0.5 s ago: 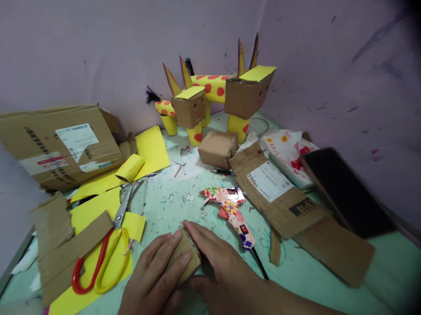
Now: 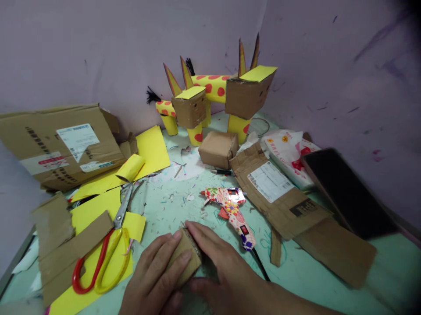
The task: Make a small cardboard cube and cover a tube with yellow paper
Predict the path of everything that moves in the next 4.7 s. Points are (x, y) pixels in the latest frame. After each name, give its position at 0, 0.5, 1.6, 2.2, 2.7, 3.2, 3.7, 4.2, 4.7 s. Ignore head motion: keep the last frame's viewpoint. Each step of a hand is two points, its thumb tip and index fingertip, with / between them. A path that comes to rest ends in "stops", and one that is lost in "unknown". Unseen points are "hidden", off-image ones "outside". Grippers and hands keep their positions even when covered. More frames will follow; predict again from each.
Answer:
small brown cardboard cube: (183, 258) (183, 258) (184, 258) (182, 259) (183, 275) (179, 277) (181, 276) stops
left hand: (176, 285)/(189, 254) (176, 291)/(187, 251) (175, 287)/(188, 253) (172, 289)/(184, 253) (167, 310)/(173, 255) outside/(169, 255) outside/(169, 256) outside/(176, 269) outside/(179, 277)
right hand: (192, 287)/(185, 224) (191, 284)/(186, 231) (196, 284)/(190, 230) (192, 280)/(187, 233) (189, 310)/(180, 247) (194, 300)/(183, 259) (195, 294)/(183, 257) (193, 307)/(183, 258) (198, 300)/(185, 258)

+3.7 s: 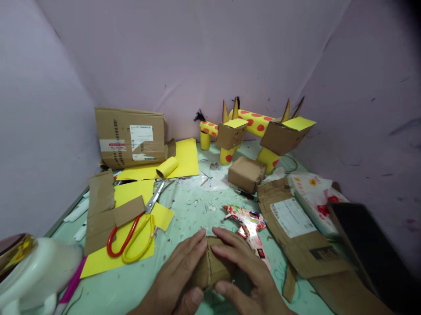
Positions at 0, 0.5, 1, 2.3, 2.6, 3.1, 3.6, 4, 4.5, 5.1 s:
small brown cardboard cube: (209, 263) (211, 264) (211, 264) (219, 252) (219, 253) (219, 251) (217, 255) stops
left hand: (201, 292)/(206, 242) (200, 293)/(208, 255) (201, 291)/(208, 263) (213, 273)/(218, 249) (213, 275)/(218, 251) (211, 272)/(217, 250) (214, 276)/(214, 240) stops
right hand: (216, 285)/(213, 249) (215, 293)/(214, 249) (216, 292)/(216, 250) (228, 275)/(227, 247) (228, 274)/(226, 248) (228, 274)/(227, 245) (223, 279)/(227, 233) (227, 283)/(225, 232) stops

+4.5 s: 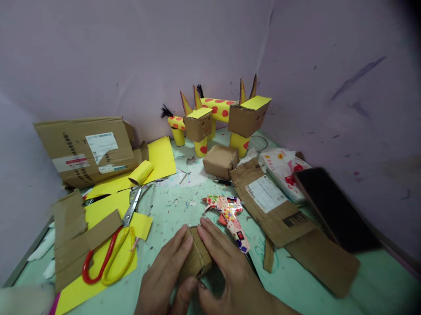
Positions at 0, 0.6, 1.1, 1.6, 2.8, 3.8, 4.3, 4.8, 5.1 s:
left hand: (191, 277)/(190, 238) (191, 277)/(190, 239) (189, 276)/(190, 240) (187, 272)/(193, 247) (190, 280)/(199, 256) stops

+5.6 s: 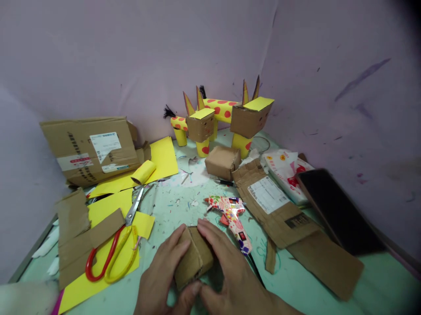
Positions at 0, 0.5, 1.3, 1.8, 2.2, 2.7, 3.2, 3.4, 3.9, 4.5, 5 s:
small brown cardboard cube: (193, 256) (184, 253) (186, 264) (191, 258) (187, 253) (181, 254) (180, 262) (181, 264) (181, 266) (185, 262) (185, 259)
left hand: (194, 279)/(188, 241) (175, 269)/(169, 236) (183, 285)/(176, 250) (176, 269)/(175, 235) (177, 272)/(169, 241) (171, 267)/(168, 235) (168, 267)/(171, 235) (175, 265)/(176, 238) (176, 267)/(174, 238) (180, 265)/(177, 238) (182, 263)/(176, 239)
right hand: (207, 280)/(200, 228) (233, 238)/(235, 257) (192, 302)/(191, 228) (196, 268)/(196, 217) (200, 263)/(204, 217) (201, 260)/(197, 232) (201, 261)/(197, 231) (202, 260)/(191, 242) (203, 259)/(192, 240) (205, 261)/(199, 237) (210, 261)/(197, 246)

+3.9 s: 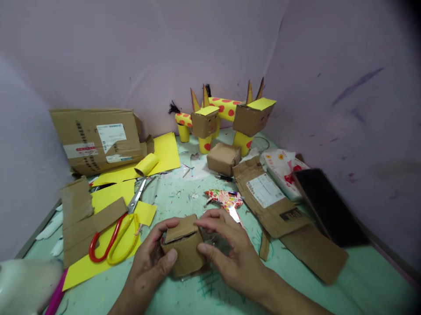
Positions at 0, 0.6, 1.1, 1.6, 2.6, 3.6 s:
small brown cardboard cube: (184, 247) (187, 243) (187, 241) (186, 244) (172, 243) (175, 237)
floral-patterned hot glue gun: (228, 205) (228, 205) (228, 205) (228, 205) (228, 200) (237, 222)
left hand: (179, 246)/(176, 223) (182, 246)/(179, 223) (184, 244)/(178, 224) (182, 242)/(177, 223) (167, 238)/(166, 222) (172, 241)/(165, 220)
right hand: (204, 242)/(194, 223) (205, 244)/(201, 221) (210, 244)/(199, 229) (210, 239)/(213, 205) (237, 205)/(225, 216) (237, 241)/(233, 227)

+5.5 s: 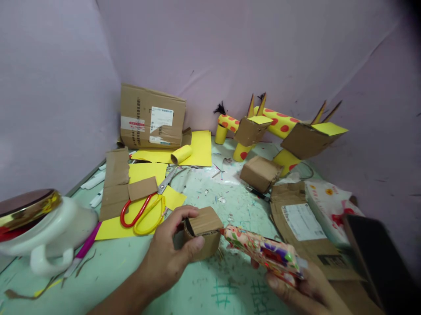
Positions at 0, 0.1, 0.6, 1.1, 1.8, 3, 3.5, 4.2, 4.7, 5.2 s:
small brown cardboard cube: (203, 234) (203, 234) (203, 233) (204, 235) (204, 234) (203, 233) (203, 233) (204, 235) (207, 236) (228, 252)
floral-patterned hot glue gun: (263, 250) (264, 250) (263, 252) (261, 253) (257, 254) (252, 255) (258, 239) (265, 219) (248, 222) (248, 222)
left hand: (200, 236)/(197, 216) (201, 235)/(197, 216) (201, 235)/(197, 217) (202, 236)/(198, 217) (201, 246)/(204, 216) (207, 245)/(206, 216) (206, 243)/(204, 211) (201, 244)/(200, 212) (206, 248)/(200, 215) (204, 266)/(206, 222)

